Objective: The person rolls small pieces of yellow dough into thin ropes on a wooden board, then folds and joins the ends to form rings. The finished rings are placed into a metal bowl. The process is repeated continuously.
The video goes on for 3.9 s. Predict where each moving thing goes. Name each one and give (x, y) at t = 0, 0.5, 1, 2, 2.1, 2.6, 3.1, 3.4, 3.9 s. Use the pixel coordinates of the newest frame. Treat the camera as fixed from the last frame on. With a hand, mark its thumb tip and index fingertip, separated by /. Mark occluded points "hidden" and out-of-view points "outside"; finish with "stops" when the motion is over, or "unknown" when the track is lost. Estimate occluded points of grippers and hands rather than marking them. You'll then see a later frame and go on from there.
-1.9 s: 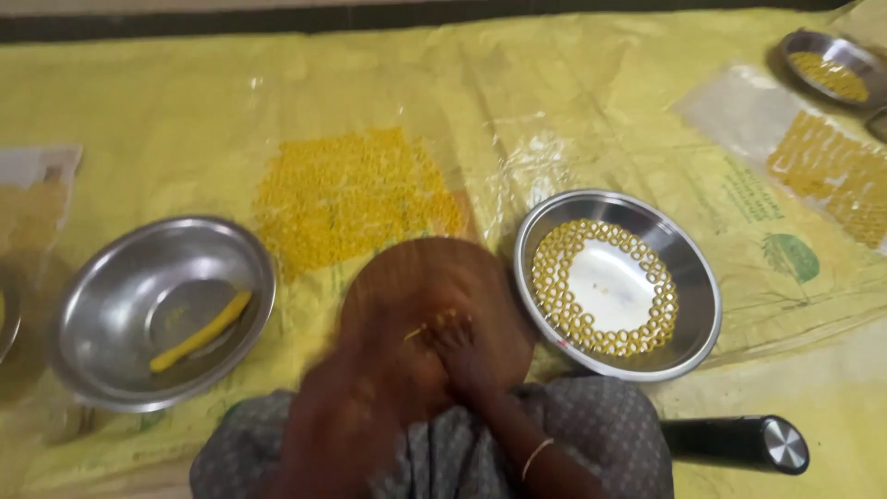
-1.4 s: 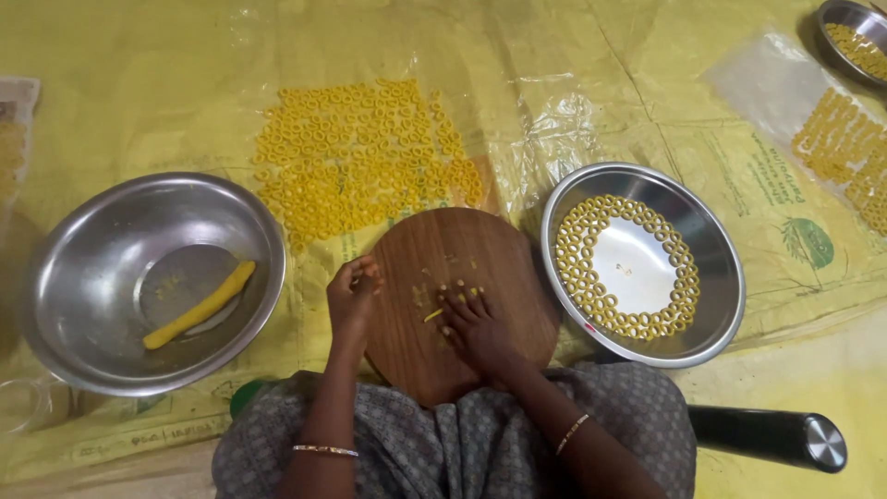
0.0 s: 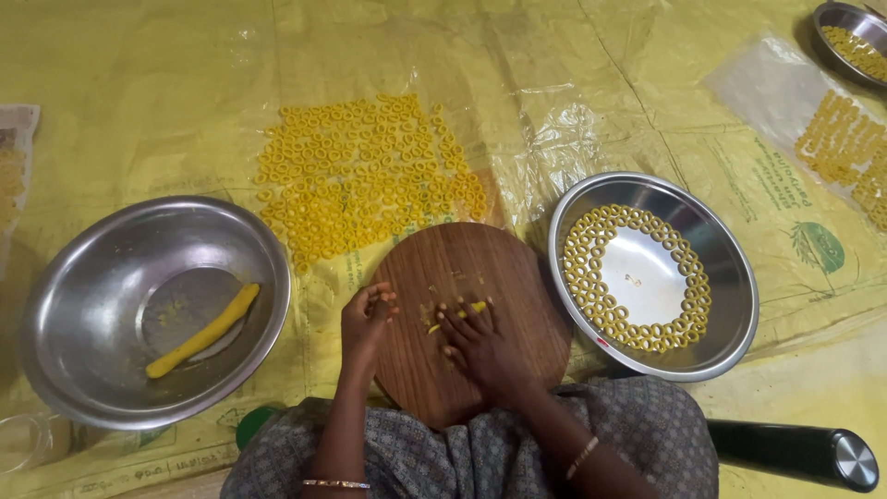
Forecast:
left hand: (389, 290)/(389, 285) (390, 292)/(391, 286) (395, 294)/(394, 286) (398, 301)/(397, 292) (397, 302)/(396, 293) (397, 302)/(397, 294) stops
right hand: (444, 350)/(439, 313) (450, 341)/(446, 305) (462, 358)/(462, 320) (460, 319)/(461, 282) (464, 339)/(466, 302) (463, 315)/(463, 281) (464, 312)/(466, 277) (478, 348)/(476, 313) (466, 324)/(466, 290)

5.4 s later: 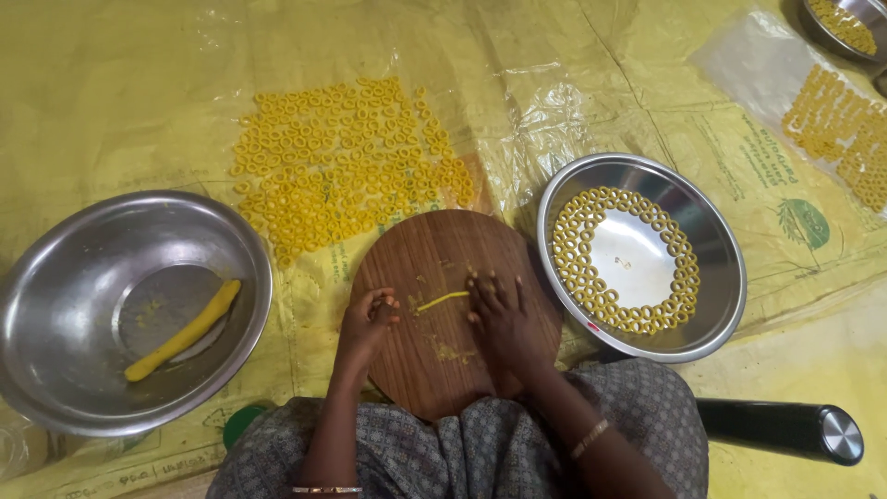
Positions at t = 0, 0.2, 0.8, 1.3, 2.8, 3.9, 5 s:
small piece of yellow dough: (459, 294) (467, 303) (480, 287) (489, 290) (488, 285) (494, 282) (497, 279)
left hand: (391, 295)/(392, 292) (396, 297)/(395, 292) (424, 311)/(422, 303) (432, 306)/(435, 294) (460, 298)/(458, 294) (465, 296)/(464, 296) (455, 306)/(450, 302)
right hand: (470, 314)/(471, 278) (474, 337)/(475, 297) (511, 312)/(505, 297) (492, 326)/(480, 311) (484, 307)/(481, 300) (476, 301)/(472, 294) (469, 316)/(465, 299)

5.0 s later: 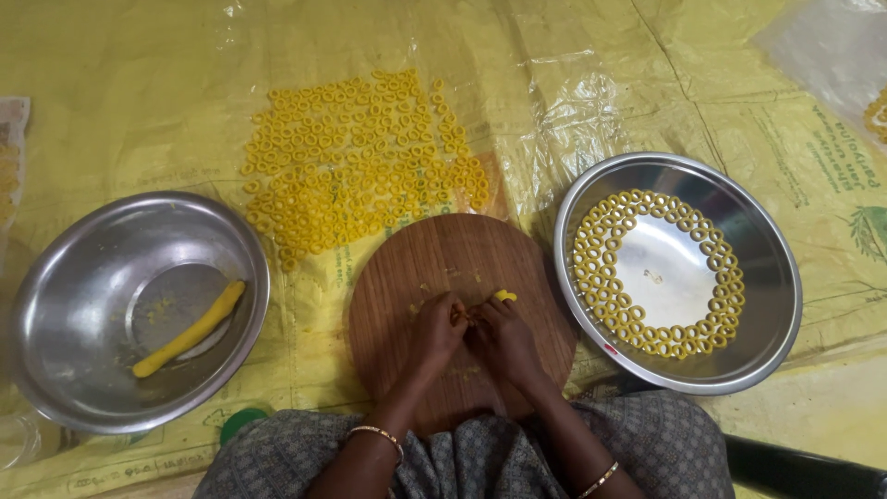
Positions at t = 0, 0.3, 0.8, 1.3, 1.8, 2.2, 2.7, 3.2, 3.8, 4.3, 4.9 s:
yellow dough ring: (457, 315) (447, 302) (465, 308) (471, 314) (471, 316) (471, 316) (472, 319) (494, 311) (510, 303) (597, 311) (688, 320)
left hand: (463, 319)/(457, 314) (446, 295)/(446, 289) (462, 303)/(464, 297) (469, 311)/(468, 306) (469, 308)/(471, 304) (469, 308)/(470, 307) (467, 309)/(471, 305) (483, 305)/(486, 296) (488, 307)/(492, 296) (482, 303)/(484, 298) (482, 305)/(485, 299)
right hand: (475, 332)/(472, 314) (470, 328)/(468, 316) (474, 315)/(472, 307) (479, 313)/(474, 306) (479, 312)/(477, 307) (482, 312)/(480, 307) (484, 314)/(482, 308) (514, 308)/(505, 299) (525, 306)/(519, 300) (706, 268)/(710, 272) (697, 318)/(691, 315)

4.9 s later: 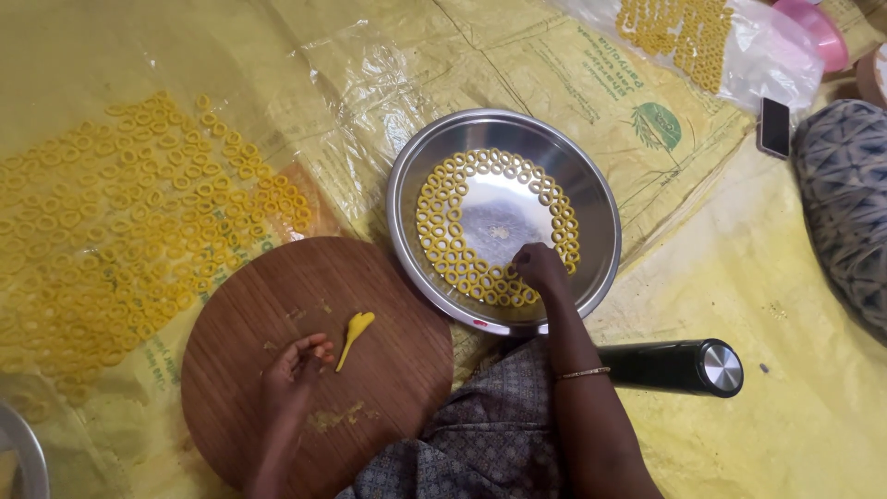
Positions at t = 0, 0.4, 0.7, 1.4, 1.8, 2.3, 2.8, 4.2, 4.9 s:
small piece of yellow dough: (355, 333) (355, 333) (355, 333) (355, 333) (330, 359) (288, 378) (283, 353) (283, 364) (307, 364)
steel bowl of dough rings with red sticker: (503, 222) (503, 222) (503, 222) (496, 227) (457, 264) stops
left hand: (320, 350)/(323, 339) (319, 347)/(322, 338) (321, 347)/(323, 336) (307, 342)/(310, 331) (286, 347)/(286, 340) (222, 355)/(229, 342) (209, 358)/(217, 343) (216, 361)/(224, 346) (219, 359)/(227, 344)
right hand: (520, 263)/(515, 263) (519, 264)/(515, 263) (523, 262)/(519, 261) (452, 308)/(460, 304) (352, 357)/(323, 345) (301, 393)/(281, 372) (276, 412)/(269, 369) (287, 385)/(272, 344) (314, 409)/(300, 368)

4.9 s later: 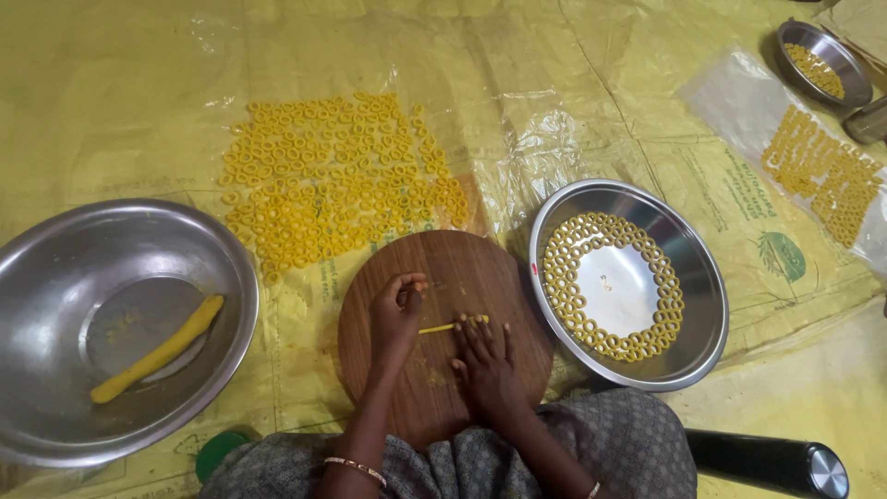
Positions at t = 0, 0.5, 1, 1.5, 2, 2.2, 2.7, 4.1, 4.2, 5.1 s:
left hand: (419, 286)/(423, 279) (421, 286)/(425, 280) (420, 289)/(424, 284) (418, 288)/(424, 283) (422, 285)/(426, 281) (423, 286)/(427, 281) (423, 286)/(428, 281) (419, 314)/(418, 309) (425, 324)/(425, 313) (448, 320)/(442, 332)
right hand: (455, 361)/(459, 323) (459, 358)/(464, 321) (465, 355)/(467, 317) (466, 350)/(468, 315) (449, 353)/(450, 315) (442, 338)/(447, 302) (436, 362)/(442, 322) (467, 352)/(462, 331) (491, 336)/(483, 316) (460, 347)/(455, 340)

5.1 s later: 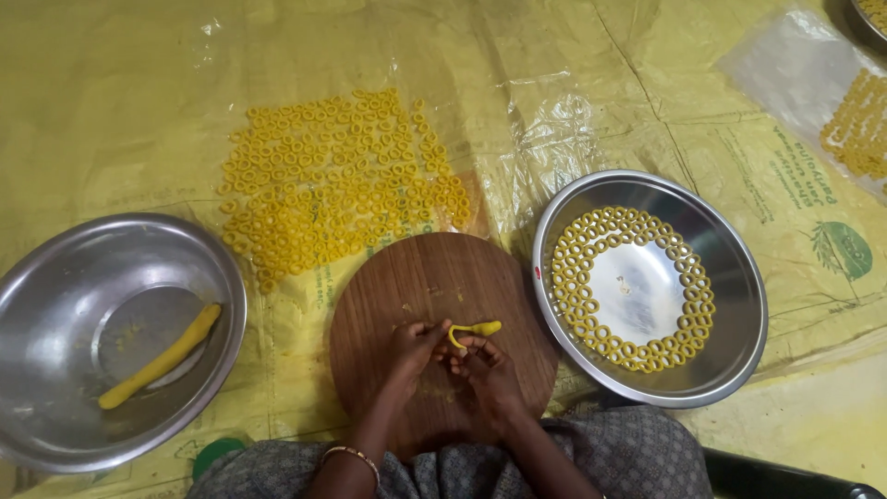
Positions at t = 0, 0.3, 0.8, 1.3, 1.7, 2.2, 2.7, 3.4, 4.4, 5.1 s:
small piece of yellow dough: (478, 328) (479, 327) (490, 321) (488, 321) (488, 317) (487, 313) (489, 314) hidden hidden hidden
yellow dough ring: hidden hidden (459, 335) (457, 336) (456, 335) (451, 331) (432, 314) (455, 330) stops
left hand: (450, 323)/(445, 335) (451, 327)/(448, 328) (454, 326)/(454, 325) (457, 328)/(456, 326) (458, 328)/(457, 325) (454, 334)/(447, 328) (429, 307)/(428, 302) (449, 318)/(454, 319) stops
right hand: (460, 352)/(456, 344) (469, 346)/(462, 339) (470, 338)/(466, 330) (467, 339)/(458, 328) (463, 342)/(463, 320) (461, 345)/(454, 330) (454, 345)/(452, 334) (466, 327)/(462, 324) (469, 324)/(462, 319) (472, 321)/(463, 316)

